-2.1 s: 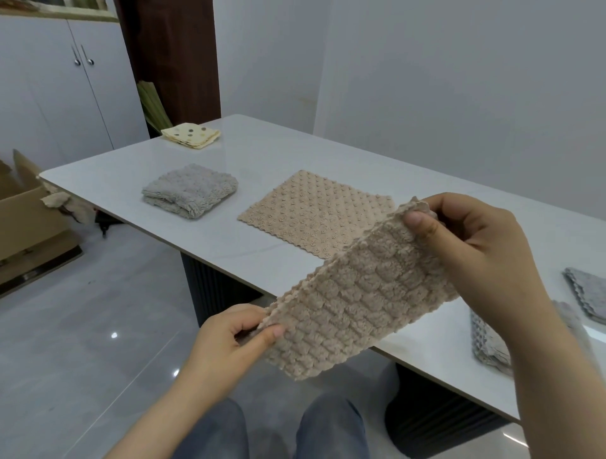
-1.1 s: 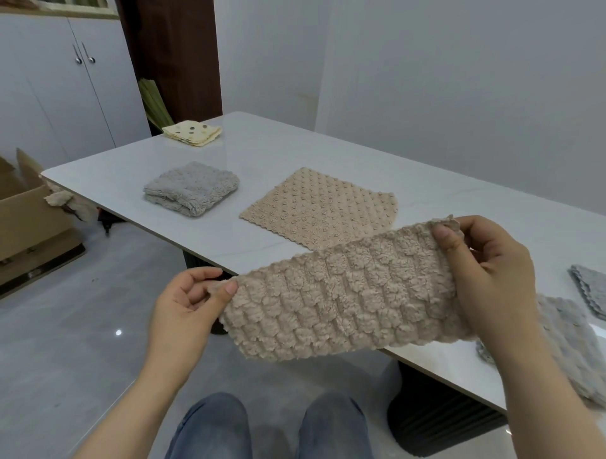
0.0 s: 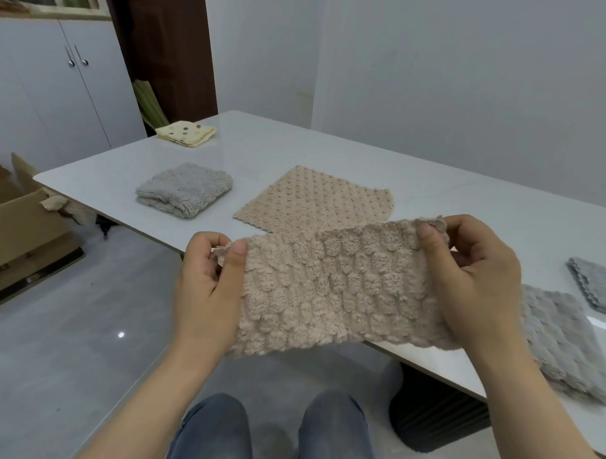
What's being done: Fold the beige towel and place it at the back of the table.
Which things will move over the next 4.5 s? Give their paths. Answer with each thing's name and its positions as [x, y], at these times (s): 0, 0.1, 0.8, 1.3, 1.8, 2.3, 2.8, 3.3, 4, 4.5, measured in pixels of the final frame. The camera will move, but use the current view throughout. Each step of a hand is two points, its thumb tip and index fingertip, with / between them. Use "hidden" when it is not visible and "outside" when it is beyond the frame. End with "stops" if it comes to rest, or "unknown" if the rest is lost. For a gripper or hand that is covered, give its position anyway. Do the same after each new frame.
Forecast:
beige textured towel: [333, 289] [333, 289] [326, 305] [318, 305] [325, 320] [320, 321] [305, 310] [298, 303] [300, 298] [291, 278]
left hand: [241, 238]/[238, 252] [257, 234]/[252, 249] [316, 272]/[317, 252] [303, 265]/[304, 249] [310, 267]/[320, 256] [305, 290]/[313, 256] [285, 273]/[285, 241] [273, 269]/[277, 257] [287, 302]/[287, 236] [286, 285]/[276, 214]
right hand: [420, 226]/[421, 243] [402, 229]/[405, 246] [352, 259]/[344, 232] [349, 273]/[338, 256] [323, 263]/[331, 264] [321, 259]/[332, 261] [349, 267]/[350, 260] [341, 282]/[339, 256] [334, 278]/[347, 268] [348, 256]/[337, 265]

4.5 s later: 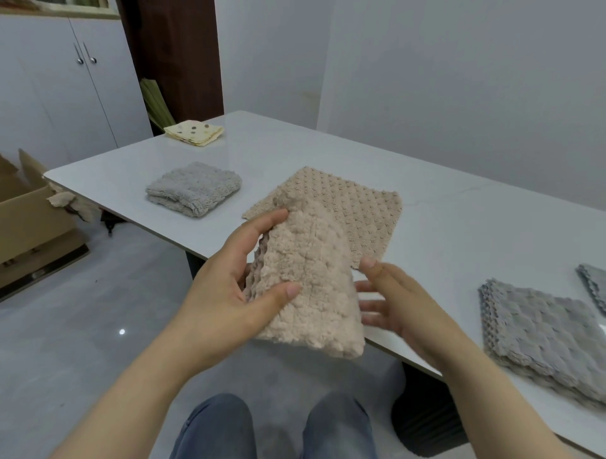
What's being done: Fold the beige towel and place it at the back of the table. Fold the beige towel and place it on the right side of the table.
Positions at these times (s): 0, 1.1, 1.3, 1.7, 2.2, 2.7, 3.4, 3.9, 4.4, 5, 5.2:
beige textured towel: [308, 279] [305, 239] [310, 210] [308, 168] [312, 141] [313, 136] stops
left hand: [301, 287]/[293, 215] [283, 230]/[269, 187] [284, 195]/[276, 167] [289, 155]/[287, 145] [294, 135]/[298, 126] [300, 126]/[303, 123] [296, 122]/[293, 122] [297, 129]/[297, 124] [292, 153]/[294, 147] [300, 228]/[304, 220] [295, 251]/[301, 238]
right hand: [362, 258]/[348, 268] [327, 234]/[341, 217] [331, 199]/[355, 176] [330, 167]/[330, 159] [325, 137]/[327, 131] [322, 133]/[327, 128] [323, 132]/[328, 131] [322, 144]/[330, 141] [329, 171]/[333, 162] [348, 246]/[347, 231] [349, 265]/[344, 257]

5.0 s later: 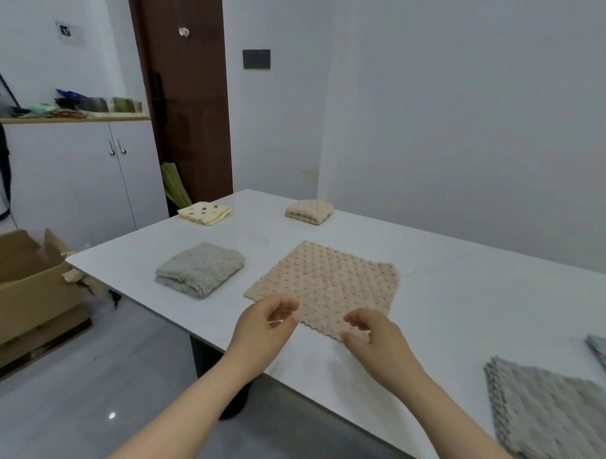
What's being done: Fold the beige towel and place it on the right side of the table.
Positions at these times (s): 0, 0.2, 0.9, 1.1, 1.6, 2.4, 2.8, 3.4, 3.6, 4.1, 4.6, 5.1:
beige textured towel: [328, 286] [328, 286] [328, 286] [328, 286] [334, 308] [337, 330] [338, 333] [344, 335] [342, 330] [338, 346] [326, 343] [317, 345]
left hand: [297, 312]/[300, 303] [292, 335]/[298, 321] [312, 335]/[311, 326] [315, 336]/[308, 332] [327, 360]/[307, 349] [302, 380]/[305, 374] [278, 354]/[275, 355] [279, 278]/[281, 281] [261, 233]/[274, 242] [266, 267]/[264, 272] [285, 274]/[290, 265] [292, 274]/[292, 262]
right hand: [344, 328]/[342, 311] [347, 347]/[342, 338] [347, 350]/[349, 346] [348, 354]/[352, 356] [367, 367]/[354, 363] [377, 360]/[369, 366] [400, 326]/[390, 329] [426, 256]/[415, 256] [447, 224]/[437, 223] [417, 255]/[410, 253] [386, 262]/[375, 264] [352, 282]/[354, 283]

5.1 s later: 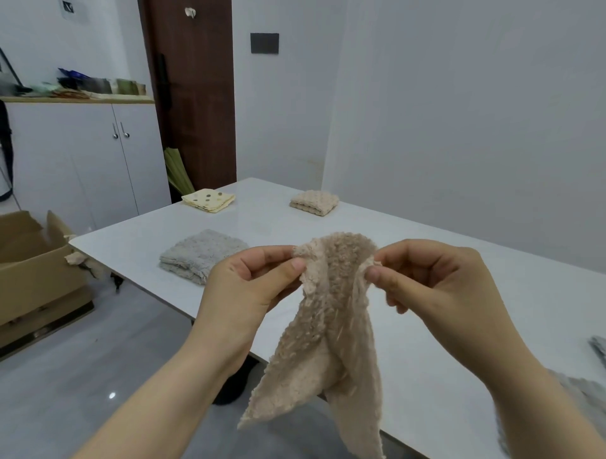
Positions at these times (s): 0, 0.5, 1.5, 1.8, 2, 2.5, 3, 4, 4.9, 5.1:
beige textured towel: [331, 336] [323, 364] [316, 387] [311, 385] [303, 373] [291, 340] [300, 354] [296, 404] [349, 384] [365, 353]
left hand: [304, 264]/[302, 252] [326, 266]/[332, 255] [326, 287]/[335, 281] [322, 287]/[329, 285] [312, 277]/[314, 278] [267, 258]/[272, 261] [249, 267]/[255, 269] [305, 307]/[307, 312] [327, 368]/[316, 379] [328, 387]/[314, 402]
right hand: [366, 274]/[368, 275] [348, 274]/[349, 282] [331, 283]/[339, 300] [329, 286]/[336, 302] [337, 289]/[344, 303] [360, 307]/[365, 313] [368, 304]/[367, 298] [312, 316]/[311, 308] [366, 279]/[361, 282] [388, 268]/[382, 270]

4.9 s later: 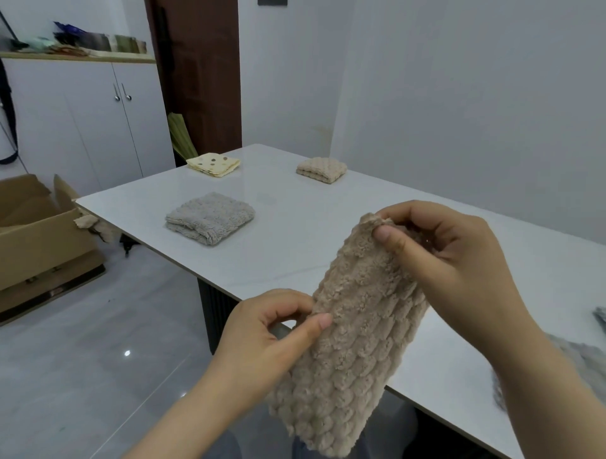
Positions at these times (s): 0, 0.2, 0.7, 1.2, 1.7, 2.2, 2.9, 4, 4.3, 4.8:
beige textured towel: [352, 333] [369, 306] [378, 303] [364, 296] [361, 315] [368, 319] [361, 333] [341, 331] [326, 344] [318, 354]
left hand: [332, 317]/[320, 329] [332, 336]/[317, 350] [306, 347]/[288, 364] [259, 302]/[259, 296] [254, 287]/[257, 290] [273, 319]/[272, 307] [261, 316]/[243, 331] [291, 269]/[289, 284] [314, 292]/[318, 292] [333, 316]/[329, 303]
right hand: [375, 230]/[370, 231] [398, 220]/[393, 221] [432, 209]/[426, 208] [451, 229]/[445, 230] [463, 245]/[458, 249] [460, 249]/[455, 252] [445, 260]/[442, 265] [403, 275]/[405, 289] [340, 296]/[350, 308] [335, 305]/[329, 291]

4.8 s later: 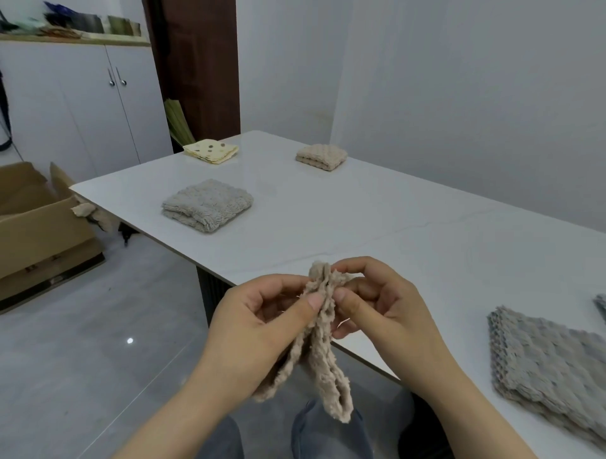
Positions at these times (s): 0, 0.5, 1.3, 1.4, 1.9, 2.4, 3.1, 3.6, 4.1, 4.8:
beige textured towel: [315, 339] [314, 343] [298, 328] [301, 327] [323, 320] [366, 292] [471, 247] [497, 226] [496, 212] [492, 210]
left hand: [330, 301]/[327, 288] [309, 295]/[320, 287] [282, 289]/[293, 283] [291, 286]/[293, 276] [280, 268]/[287, 271] [331, 258]/[314, 218] [456, 245]/[448, 210] [482, 220]/[473, 201] [483, 204]/[474, 182] [468, 213]/[458, 206]
right hand: [333, 290]/[327, 277] [330, 282]/[333, 283] [345, 308]/[352, 302] [351, 308]/[364, 313] [353, 291]/[359, 271] [389, 267]/[377, 266] [485, 230]/[476, 248] [515, 231]/[516, 227] [515, 214]/[525, 208] [518, 220]/[526, 221]

